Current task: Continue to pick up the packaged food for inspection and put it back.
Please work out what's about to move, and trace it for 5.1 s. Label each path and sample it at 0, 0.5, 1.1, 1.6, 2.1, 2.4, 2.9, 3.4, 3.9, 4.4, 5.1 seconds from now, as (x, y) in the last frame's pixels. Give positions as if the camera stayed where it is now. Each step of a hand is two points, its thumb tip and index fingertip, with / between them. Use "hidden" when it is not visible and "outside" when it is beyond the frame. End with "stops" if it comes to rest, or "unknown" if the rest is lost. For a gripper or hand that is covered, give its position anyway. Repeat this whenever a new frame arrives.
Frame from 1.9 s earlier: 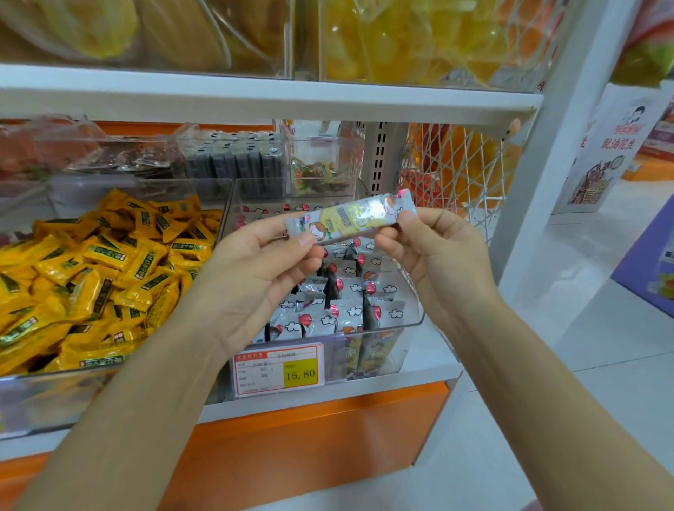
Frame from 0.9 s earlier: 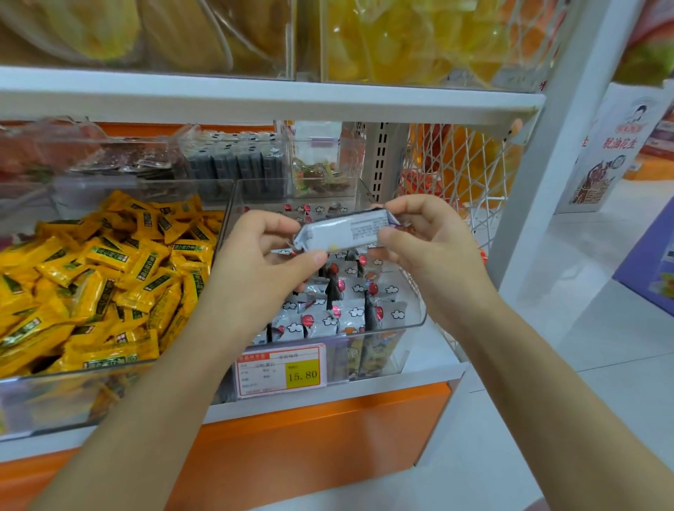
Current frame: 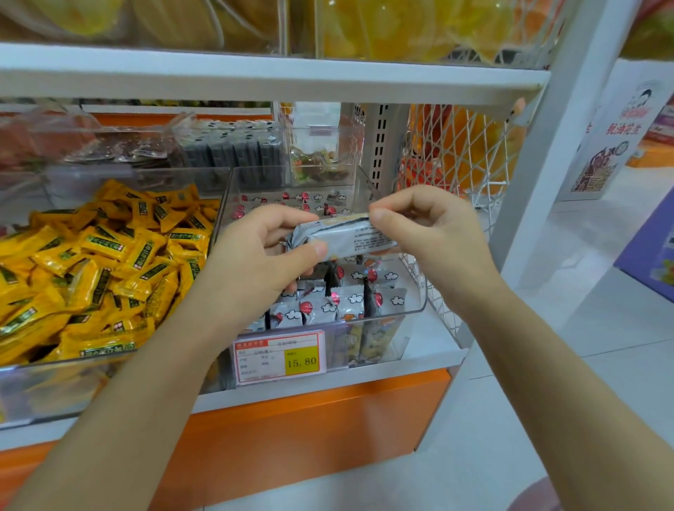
silver cartoon snack packet: (343, 236) (343, 249) (392, 205) (391, 231) (369, 272) (377, 264) hidden hidden hidden hidden hidden
silver cartoon snack packet: hidden hidden hidden hidden hidden hidden (361, 242) (374, 217) (359, 215) (345, 204) (356, 209)
left hand: (322, 241)/(323, 215) (313, 225)/(312, 244) (334, 214)/(322, 190) (345, 258)/(342, 272) (338, 265)/(348, 268) (340, 265)/(351, 267) (337, 260)/(349, 264) (305, 219)/(299, 190) (299, 204)/(318, 223) (281, 200)/(291, 218) (311, 231)/(315, 194)
right hand: (370, 210)/(371, 212) (363, 212)/(366, 226) (410, 188)/(413, 181) (372, 218)/(382, 201) (368, 254)/(351, 261) (382, 208)/(357, 213) (370, 216)/(367, 220) (426, 179)/(426, 183) (408, 193)/(402, 200) (390, 207)/(389, 195) (400, 196)/(403, 185)

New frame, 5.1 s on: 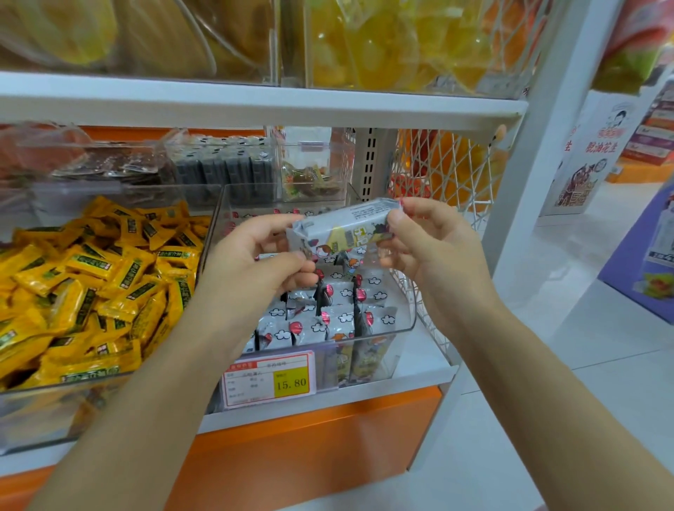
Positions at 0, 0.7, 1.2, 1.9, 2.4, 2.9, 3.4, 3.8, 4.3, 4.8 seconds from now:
silver cartoon snack packet: (345, 229) (344, 246) (338, 255) (376, 227) (354, 267) hidden hidden hidden hidden hidden
silver cartoon snack packet: hidden hidden hidden hidden hidden (353, 249) (369, 198) (342, 229) (333, 241) (336, 234)
left hand: (301, 251)/(306, 214) (317, 255)/(322, 212) (301, 225)/(308, 246) (350, 275)/(338, 244) (334, 276)/(333, 257) (334, 272)/(333, 250) (317, 239)/(312, 200) (293, 237)/(291, 226) (278, 236)/(281, 231) (286, 231)/(285, 236)
right hand: (389, 216)/(392, 206) (377, 224)/(374, 222) (365, 224)/(360, 232) (389, 207)/(390, 189) (362, 260)/(349, 266) (359, 227)/(354, 230) (408, 166)/(412, 172) (393, 226)/(396, 234) (389, 235)/(397, 224) (395, 225)/(396, 219)

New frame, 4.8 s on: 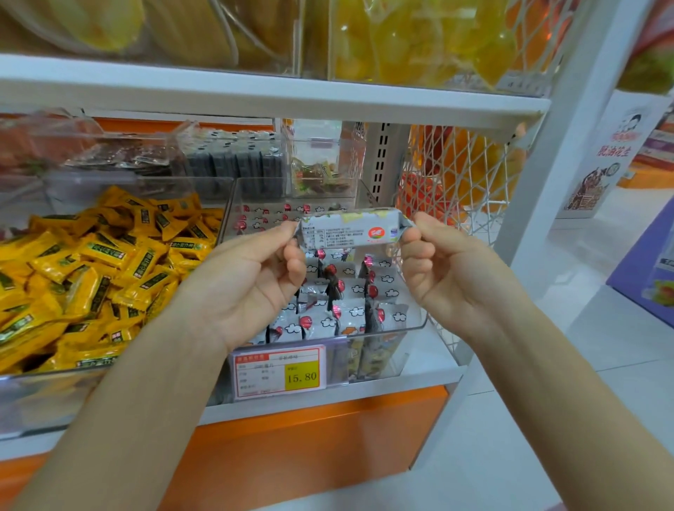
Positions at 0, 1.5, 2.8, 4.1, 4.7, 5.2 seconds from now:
silver cartoon snack packet: (351, 229) (347, 254) (380, 234) hidden hidden hidden
silver cartoon snack packet: hidden hidden hidden (361, 204) (344, 224) (342, 218)
left hand: (301, 225)/(299, 230) (344, 256)/(344, 242) (347, 268)/(340, 257) (310, 228)/(316, 201) (291, 218)/(303, 225) (274, 209)/(284, 225)
right hand: (410, 222)/(411, 216) (375, 234)/(381, 237) (368, 230)/(377, 209) (386, 176)/(392, 180) (387, 231)/(393, 230) (389, 235)/(396, 229)

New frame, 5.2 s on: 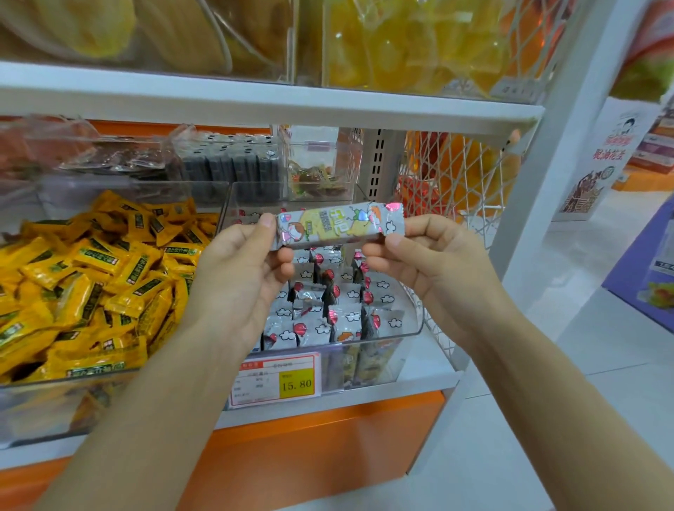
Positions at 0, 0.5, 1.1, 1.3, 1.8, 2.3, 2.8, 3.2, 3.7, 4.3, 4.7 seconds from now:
silver cartoon snack packet: (337, 224) (354, 221) (354, 228) (348, 244) (356, 255) (345, 256) (343, 228) (377, 202) (356, 243) hidden hidden
silver cartoon snack packet: hidden hidden hidden hidden hidden hidden hidden hidden hidden (337, 231) (350, 200)
left hand: (269, 215)/(279, 231) (299, 243)/(301, 225) (307, 241)/(307, 225) (312, 239)/(313, 217) (337, 256)/(329, 236) (315, 235)/(307, 253) (326, 232)/(329, 212) (346, 260)/(340, 234) (345, 267)/(336, 246) (323, 252)/(319, 225) (297, 211)/(299, 203)
right hand: (384, 241)/(391, 235) (408, 228)/(406, 222) (403, 239)/(392, 219) (377, 233)/(369, 221) (380, 228)/(374, 237) (367, 226)/(361, 234) (364, 239)/(366, 200) (378, 197)/(386, 172) (358, 239)/(349, 243) (342, 218)/(349, 219) (394, 181)/(403, 182)

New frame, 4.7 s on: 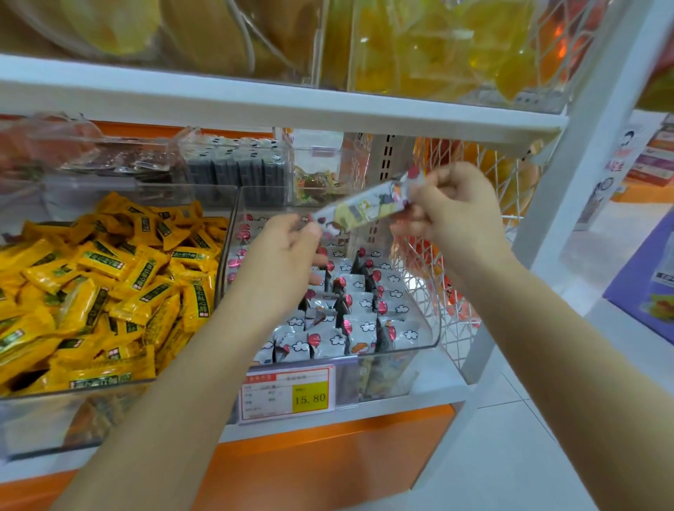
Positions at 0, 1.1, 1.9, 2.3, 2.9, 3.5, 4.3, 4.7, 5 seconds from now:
silver cartoon snack packet: (365, 206) (358, 240) (364, 265) (360, 271) (389, 206) (358, 245) hidden hidden hidden
silver cartoon snack packet: hidden hidden hidden hidden hidden hidden (343, 232) (360, 199) (357, 231)
left hand: (312, 217)/(312, 209) (321, 252)/(333, 238) (339, 254)/(334, 240) (337, 252)/(329, 263) (353, 241)/(329, 215) (353, 275)/(337, 250) (340, 261)/(327, 231) (321, 230)/(308, 193) (309, 237)/(323, 243)
right hand: (411, 189)/(421, 189) (410, 253)/(419, 248) (396, 242)/(394, 249) (395, 240)/(390, 245) (408, 195)/(412, 192) (368, 237)/(358, 237) (344, 213)/(345, 213) (400, 166)/(395, 169) (417, 221)/(411, 224)

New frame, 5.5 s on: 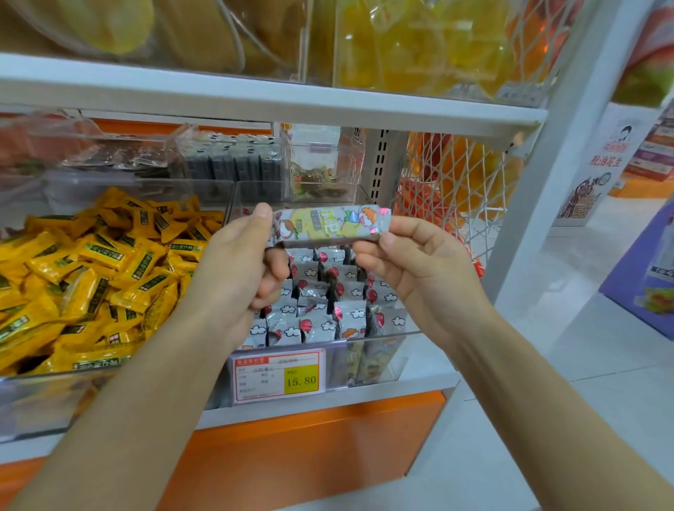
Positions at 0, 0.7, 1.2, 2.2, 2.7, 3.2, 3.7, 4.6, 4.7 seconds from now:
silver cartoon snack packet: (330, 223) (349, 235) (349, 255) (355, 228) (362, 201) (343, 225) hidden hidden hidden
silver cartoon snack packet: hidden hidden hidden hidden hidden hidden hidden (340, 198) (351, 186)
left hand: (263, 203)/(277, 226) (299, 259)/(321, 212) (313, 235)/(323, 218) (332, 218)/(341, 219) (347, 263)/(340, 245) (344, 262)/(336, 248) (341, 258)/(331, 251) (323, 244)/(320, 224) (316, 232)/(314, 206)
right hand: (380, 237)/(370, 223) (390, 233)/(390, 211) (375, 238)/(377, 242) (372, 235)/(381, 203) (367, 191)/(374, 171) (348, 225)/(343, 211) (359, 207)/(345, 203) (354, 168)/(360, 175) (379, 154)/(382, 162)

